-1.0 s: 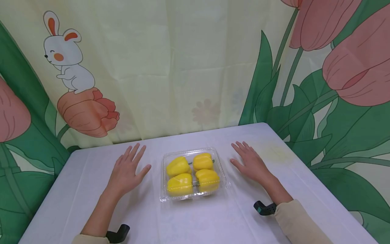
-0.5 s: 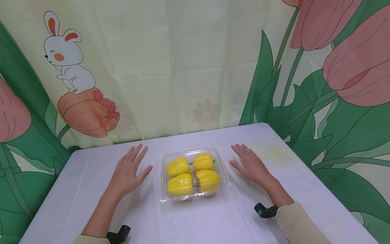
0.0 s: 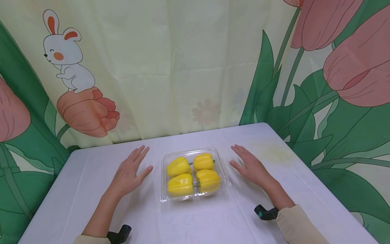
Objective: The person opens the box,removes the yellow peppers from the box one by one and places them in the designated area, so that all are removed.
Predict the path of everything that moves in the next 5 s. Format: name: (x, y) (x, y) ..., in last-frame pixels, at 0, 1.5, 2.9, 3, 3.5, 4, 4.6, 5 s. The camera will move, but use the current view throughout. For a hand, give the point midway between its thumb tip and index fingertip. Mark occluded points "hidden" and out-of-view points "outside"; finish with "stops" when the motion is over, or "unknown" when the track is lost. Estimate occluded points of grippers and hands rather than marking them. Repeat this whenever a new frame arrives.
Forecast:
left hand: (151, 158) (160, 158) (166, 160) unknown
right hand: (233, 156) (230, 160) (228, 168) (227, 169) (226, 170) (223, 176) (223, 180) (223, 180)

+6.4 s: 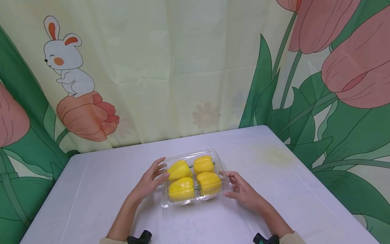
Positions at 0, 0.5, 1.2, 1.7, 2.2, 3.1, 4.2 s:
right hand: (225, 185) (226, 186) (227, 186) (230, 183) (230, 177) (224, 163) (219, 162)

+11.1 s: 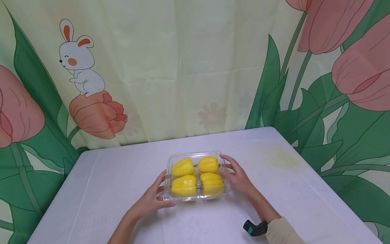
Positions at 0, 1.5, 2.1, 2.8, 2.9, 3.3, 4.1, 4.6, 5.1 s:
left hand: (173, 186) (173, 196) (171, 202) (170, 198) (170, 197) (172, 189) (173, 172) (172, 169) (172, 168)
right hand: (222, 163) (220, 163) (221, 163) (222, 161) (223, 159) (230, 155) (225, 163) stops

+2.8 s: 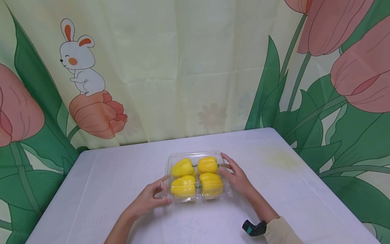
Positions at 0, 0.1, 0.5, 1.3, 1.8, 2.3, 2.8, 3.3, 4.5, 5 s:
left hand: (170, 198) (170, 197) (172, 189) (173, 172) stops
right hand: (222, 161) (223, 160) (229, 155) (225, 163) (223, 163) (223, 162) (223, 160) (222, 160) (215, 162) (213, 163)

